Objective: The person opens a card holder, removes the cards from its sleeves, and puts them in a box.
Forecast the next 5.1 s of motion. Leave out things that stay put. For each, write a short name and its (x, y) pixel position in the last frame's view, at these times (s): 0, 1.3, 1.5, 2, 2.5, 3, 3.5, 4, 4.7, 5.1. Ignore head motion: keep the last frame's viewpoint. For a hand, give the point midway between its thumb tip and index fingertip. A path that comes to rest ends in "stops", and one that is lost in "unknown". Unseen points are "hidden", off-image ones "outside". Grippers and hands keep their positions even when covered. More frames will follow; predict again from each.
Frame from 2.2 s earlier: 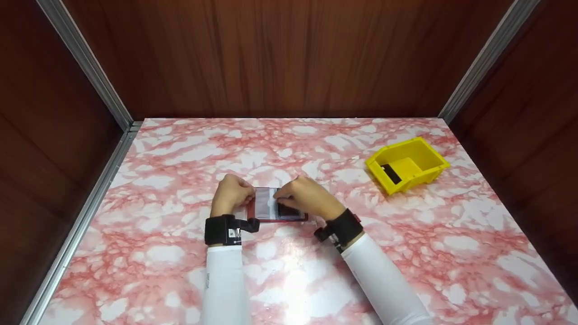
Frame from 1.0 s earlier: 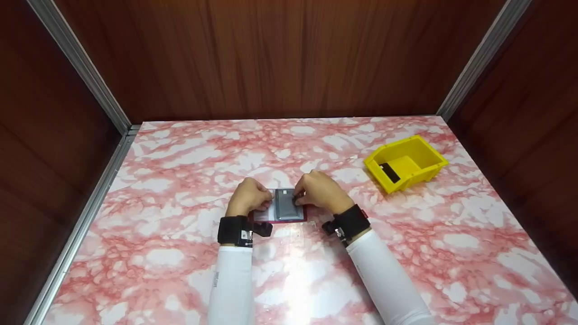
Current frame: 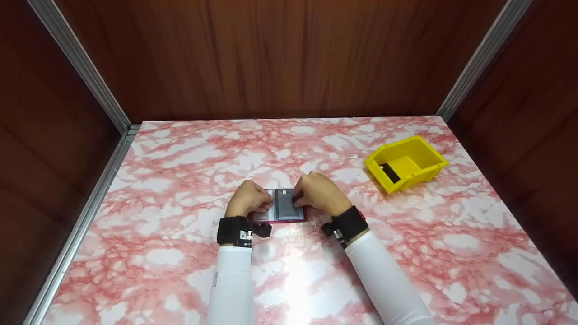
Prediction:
black chip card: (287, 203) (285, 203) (285, 203) (284, 203) (281, 203) (281, 202) (279, 203) (278, 202) (273, 201) (267, 201)

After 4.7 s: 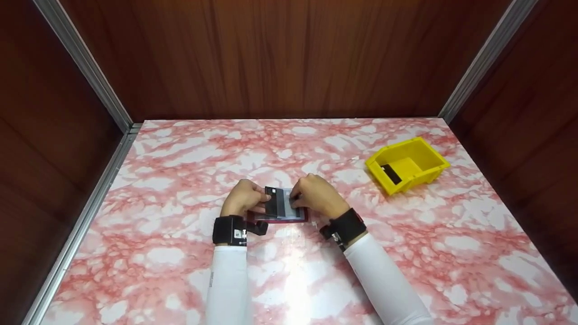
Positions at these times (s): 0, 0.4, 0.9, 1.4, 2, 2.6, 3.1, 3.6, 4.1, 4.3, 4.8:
black chip card: (275, 201) (269, 201) (264, 195) (267, 189) (275, 184) (280, 181) (283, 179) (284, 179) (285, 178) (287, 177) (298, 169)
left hand: (273, 195) (268, 194) (263, 189) (266, 183) (273, 178) (278, 174) (282, 174) stops
right hand: (295, 200) (295, 200) (294, 199) (295, 198) (298, 189) (295, 176) (295, 175) (297, 176) (298, 175) (299, 174) (310, 167)

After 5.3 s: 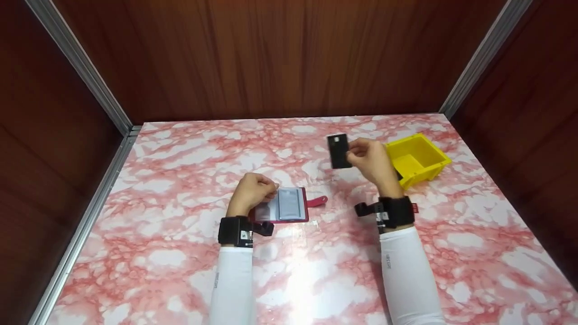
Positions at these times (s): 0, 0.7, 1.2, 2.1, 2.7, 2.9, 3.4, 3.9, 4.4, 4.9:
black chip card: (340, 151) (396, 154) (394, 158) (386, 164) (387, 164) (387, 163) (387, 165) (387, 165) (388, 167) (393, 171)
right hand: (352, 149) (408, 149) (407, 154) (397, 162) (400, 161) (400, 160) (401, 160) (400, 160) (394, 157) (317, 178)

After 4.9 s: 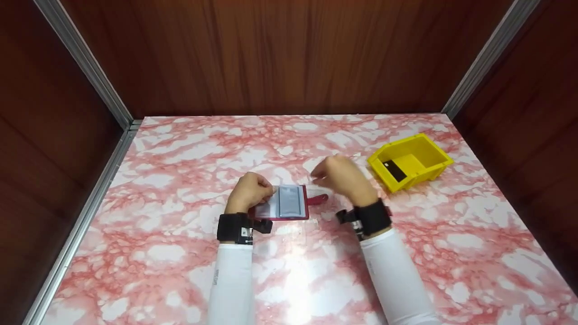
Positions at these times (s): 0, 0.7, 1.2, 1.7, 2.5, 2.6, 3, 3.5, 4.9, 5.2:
left hand: (278, 189) (272, 192) (273, 193) (272, 193) (272, 191) (272, 190) (272, 184) (270, 183) (265, 181) (261, 182)
right hand: (318, 176) (301, 197) (300, 197) (291, 198) (283, 200) (282, 200) (280, 196) (276, 196) (274, 186) (270, 193)

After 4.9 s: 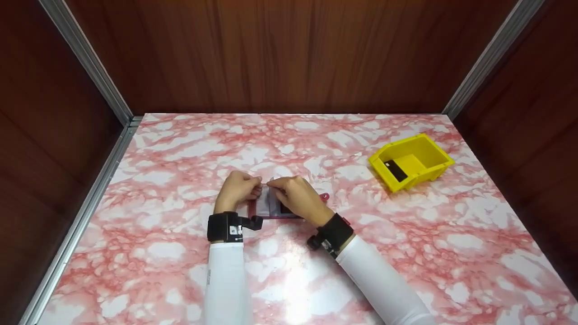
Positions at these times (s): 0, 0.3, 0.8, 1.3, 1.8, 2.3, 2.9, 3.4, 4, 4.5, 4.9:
left hand: (267, 180) (262, 180) (262, 180) (274, 185) (281, 192) stops
right hand: (275, 184) (271, 191) (271, 205) (310, 187) (305, 198) (303, 198) stops

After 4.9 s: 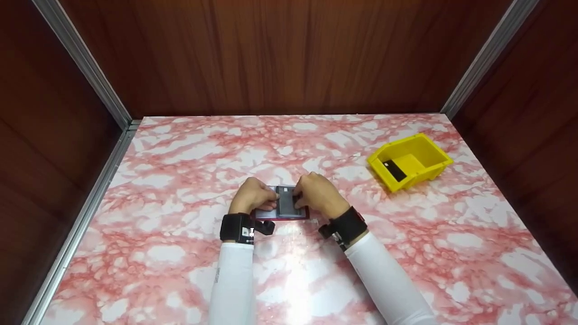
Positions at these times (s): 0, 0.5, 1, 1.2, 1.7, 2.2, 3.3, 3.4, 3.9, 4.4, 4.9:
black chip card: (287, 201) (284, 201) (284, 200) (283, 201) (282, 200) (283, 200) (281, 199) (281, 198) (278, 198) (274, 198) (270, 196)
left hand: (281, 194) (279, 194) (280, 193) (281, 194) (281, 194) (281, 193) (281, 191) (280, 191) (278, 190) (274, 189) (270, 188)

